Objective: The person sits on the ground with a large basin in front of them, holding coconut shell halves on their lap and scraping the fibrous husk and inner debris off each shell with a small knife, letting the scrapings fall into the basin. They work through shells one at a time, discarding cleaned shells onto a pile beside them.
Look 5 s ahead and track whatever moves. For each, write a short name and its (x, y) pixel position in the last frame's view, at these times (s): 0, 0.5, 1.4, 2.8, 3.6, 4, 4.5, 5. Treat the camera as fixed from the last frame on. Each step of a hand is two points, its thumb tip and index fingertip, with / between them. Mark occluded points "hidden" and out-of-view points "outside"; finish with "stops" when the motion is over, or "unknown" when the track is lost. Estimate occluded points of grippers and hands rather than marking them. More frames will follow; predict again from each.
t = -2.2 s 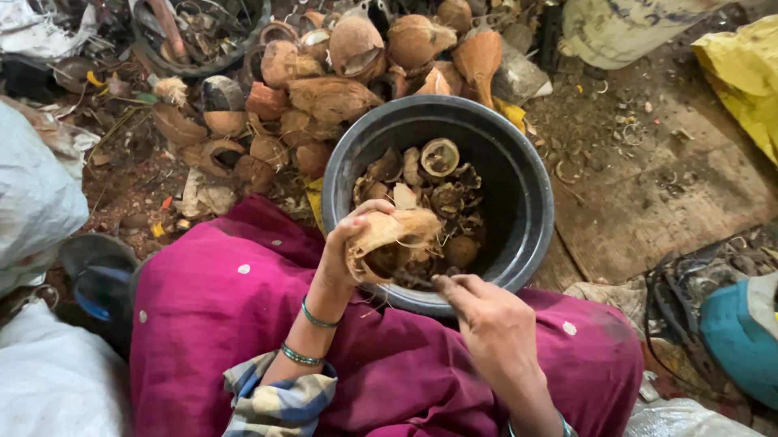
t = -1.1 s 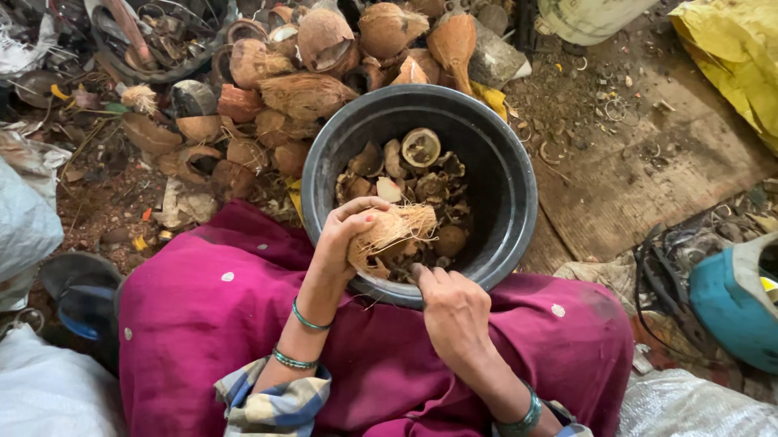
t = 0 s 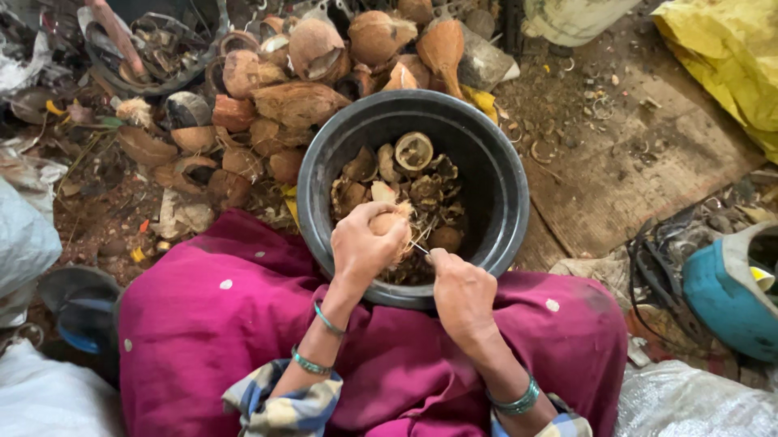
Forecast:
fibrous brown coconut shell: (389, 234) (352, 224) (387, 243) (359, 214) (369, 253) (358, 241) (381, 248) (377, 240)
small metal knife: (428, 252) (421, 253) (406, 279) (426, 226) (414, 239) (426, 255) (422, 280) (407, 272)
left hand: (396, 224)/(388, 213) (318, 211)/(347, 192) (376, 222)/(388, 217) (326, 209)/(348, 188) (326, 211)/(372, 216) (308, 203)/(367, 204) (347, 209)/(391, 216) (344, 207)/(376, 211)
right hand: (436, 262)/(433, 264) (436, 263)/(435, 252) (418, 286)/(412, 277) (438, 247)/(437, 233) (418, 264)/(419, 240) (446, 271)/(447, 253) (435, 299)/(423, 276) (416, 288)/(412, 268)

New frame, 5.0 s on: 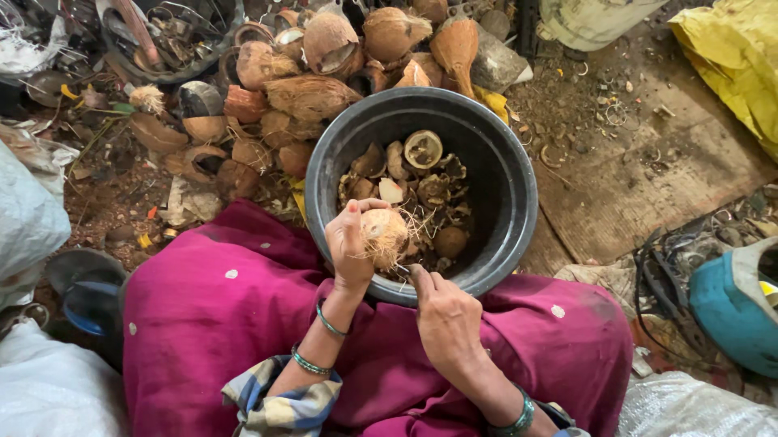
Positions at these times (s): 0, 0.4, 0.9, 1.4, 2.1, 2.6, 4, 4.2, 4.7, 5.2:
fibrous brown coconut shell: (382, 238) (385, 235) (389, 236) (390, 221) (388, 217) (390, 216) (381, 218) (382, 218) (397, 235) (403, 235)
small metal knife: (411, 271) (406, 265) (413, 261) (419, 240) (428, 233) (427, 243) (423, 241) (418, 251) (425, 258) (425, 261)
left hand: (350, 203)/(382, 208) (357, 202)/(377, 200) (363, 201)/(380, 200) (378, 193)/(394, 184) (366, 195)/(382, 178) (399, 229)/(391, 199) (378, 208)/(378, 195) (384, 218)/(382, 204) (408, 241)/(398, 218) (418, 239)/(401, 213)
right hand: (419, 287)/(415, 267) (409, 271)/(408, 273) (411, 271)/(407, 257) (434, 255)/(426, 236) (452, 257)/(443, 233) (442, 266)/(437, 243) (436, 255)/(442, 256) (434, 273)/(431, 255) (433, 268)/(432, 264) (433, 271)/(429, 264)

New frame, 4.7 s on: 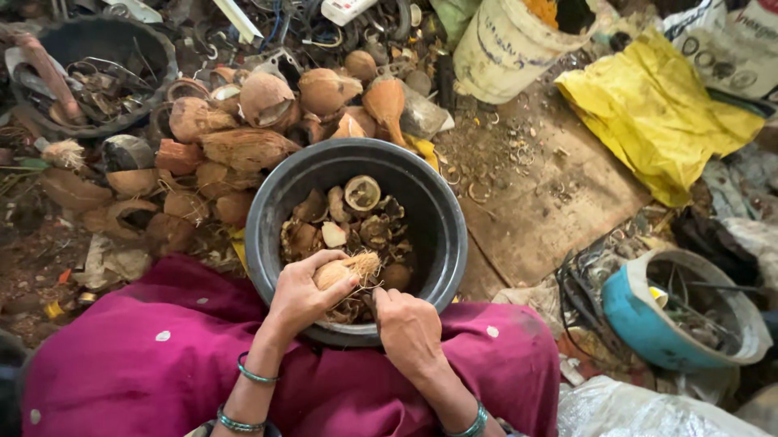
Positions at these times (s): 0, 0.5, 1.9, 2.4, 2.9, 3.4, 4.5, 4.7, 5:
fibrous brown coconut shell: (344, 276) (350, 275) (351, 273) (352, 272) (350, 277) (334, 260) (352, 285) (347, 270) (327, 263)
left hand: (355, 280)/(344, 259) (364, 277)/(346, 254) (364, 278)/(351, 256) (365, 277)/(352, 256) (357, 277)/(353, 258) (324, 247)/(332, 234) (359, 284)/(357, 266) (346, 262)/(347, 249) (296, 242)/(320, 230)
right hand: (382, 305)/(380, 301) (382, 308)/(377, 301) (375, 299)/(382, 293) (377, 297)/(383, 292) (379, 303)/(385, 300) (386, 299)/(384, 282) (376, 304)/(386, 302) (386, 289)/(392, 282) (388, 291)/(387, 278)

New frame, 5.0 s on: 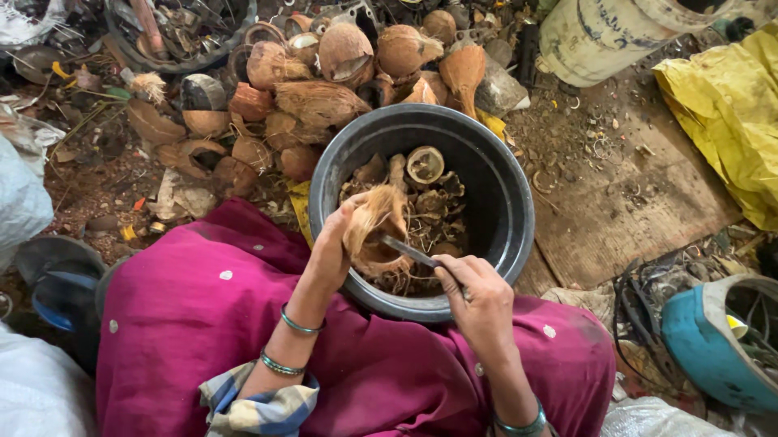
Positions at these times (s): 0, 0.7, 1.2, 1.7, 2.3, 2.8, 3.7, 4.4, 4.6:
fibrous brown coconut shell: (377, 231) (382, 254) (378, 264) (353, 251) (388, 255) (386, 254) (389, 256) (380, 258) (372, 265)
small metal knife: (423, 257) (406, 277) (408, 280) (397, 298) (406, 292) (406, 288) (402, 286) (416, 280) (408, 287)
left hand: (351, 205)/(374, 197) (368, 215)/(392, 220) (374, 225)/(401, 240) (312, 197)/(368, 218) (366, 224)/(385, 222) (365, 220)/(381, 221) (370, 229)/(378, 218) (351, 217)/(392, 223) (345, 206)/(389, 231)
right hand: (438, 269)/(438, 256) (422, 287)/(412, 270) (431, 291)/(415, 270) (412, 316)/(414, 305) (408, 294)/(409, 291) (409, 293)/(407, 286) (401, 285)/(399, 295) (439, 300)/(423, 274) (428, 305)/(420, 286)

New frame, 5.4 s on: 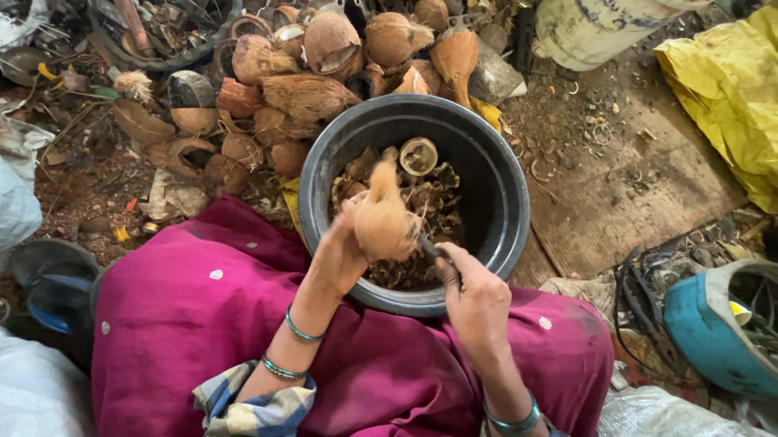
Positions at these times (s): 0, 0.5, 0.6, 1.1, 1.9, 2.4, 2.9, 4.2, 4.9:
fibrous brown coconut shell: (385, 221) (379, 204) (372, 197) (374, 217) (399, 233) (399, 242) (407, 255) (383, 269) (370, 281)
small metal knife: (432, 249) (423, 247) (421, 248) (426, 250) (432, 254) (428, 259) (435, 277) (418, 288) (397, 299)
left hand: (344, 201)/(378, 193) (343, 195)/(376, 185) (336, 191)/(369, 182) (331, 189)/(373, 184) (398, 225)/(397, 199) (401, 244)/(404, 215) (416, 258)/(422, 234) (371, 241)/(396, 232) (328, 221)/(383, 246)
right hand: (439, 260)/(442, 243) (443, 267)/(443, 245) (443, 270)/(442, 246) (443, 267)/(444, 246) (444, 267)/(443, 259) (425, 263)/(437, 270) (442, 267)/(442, 256) (434, 301)/(432, 303) (419, 318)/(416, 308)

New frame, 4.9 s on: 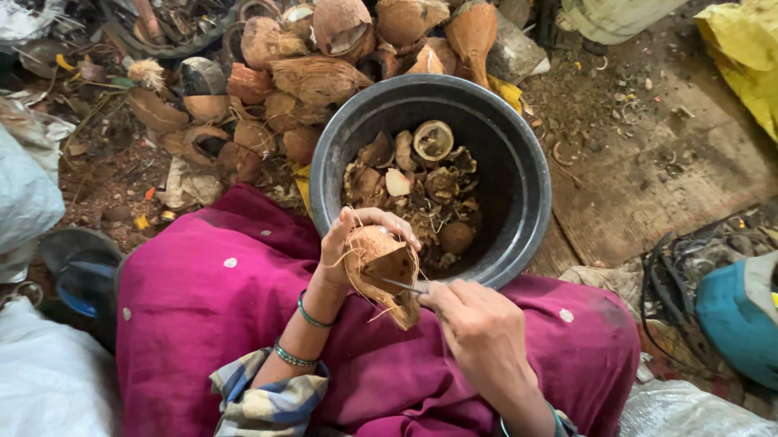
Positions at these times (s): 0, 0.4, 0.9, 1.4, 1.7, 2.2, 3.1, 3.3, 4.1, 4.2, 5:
fibrous brown coconut shell: (383, 269) (388, 273) (401, 258) (393, 253) (389, 249) (394, 246) (394, 251) (391, 246) (394, 244) (391, 244) (399, 253)
small metal knife: (411, 288) (411, 295) (426, 280) (420, 284) (414, 275) (417, 271) (436, 258) (437, 250) (426, 267) (424, 264) (436, 251)
left hand: (340, 209)/(397, 234) (355, 223)/(409, 239) (406, 220)/(415, 224) (396, 224)/(403, 219) (398, 218)/(398, 214) (393, 212)/(396, 212) (371, 202)/(405, 207) (378, 202)/(400, 200) (380, 197)/(404, 204) (379, 197)/(403, 201) (392, 211)/(407, 209)
right hand: (433, 308)/(430, 297) (434, 319)/(429, 304) (449, 298)/(444, 292) (438, 297)/(436, 299) (433, 287)/(432, 288) (439, 283)/(432, 280) (447, 273)/(444, 256) (449, 270)/(451, 250) (436, 275)/(441, 263) (433, 276)/(439, 264) (459, 281)/(448, 248)

